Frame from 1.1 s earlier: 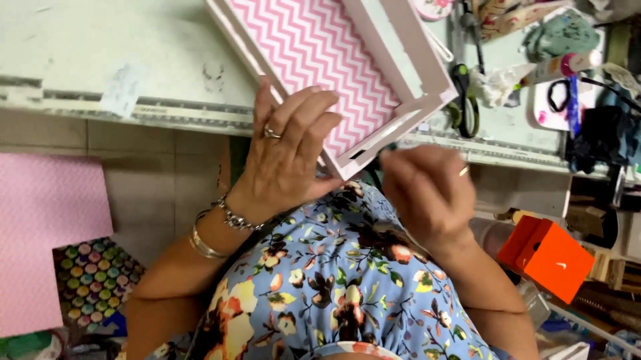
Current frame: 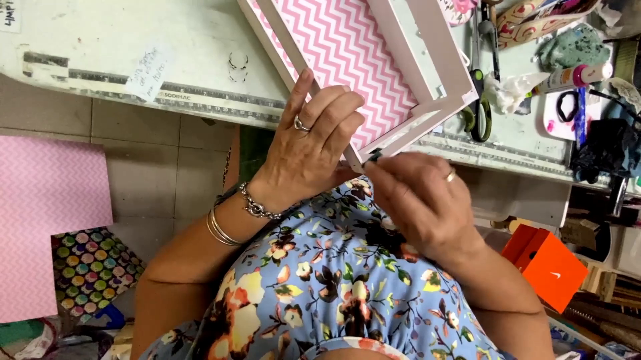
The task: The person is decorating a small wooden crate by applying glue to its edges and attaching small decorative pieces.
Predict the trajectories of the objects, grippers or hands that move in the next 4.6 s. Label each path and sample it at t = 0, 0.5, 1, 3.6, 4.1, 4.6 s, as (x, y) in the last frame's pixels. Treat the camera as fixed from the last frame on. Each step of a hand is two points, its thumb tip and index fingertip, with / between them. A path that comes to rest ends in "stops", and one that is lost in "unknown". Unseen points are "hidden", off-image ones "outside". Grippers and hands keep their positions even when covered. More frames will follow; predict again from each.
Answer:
pink wooden crate with chevron lining: (356, 62) (354, 63) (354, 62) outside stops
small dark green sanding piece: (375, 156) (370, 154) (394, 162) (507, 136) stops
dark brush with blue patch: hidden hidden hidden hidden (419, 162) (447, 196)
left hand: (356, 141)/(363, 116) (362, 137)/(363, 116) (386, 157)/(365, 116) (430, 162)/(445, 128) (406, 160)/(406, 116) (437, 161)/(431, 123)
right hand: (373, 175)/(378, 160) (367, 174)/(366, 159) (392, 181)/(396, 167) unknown

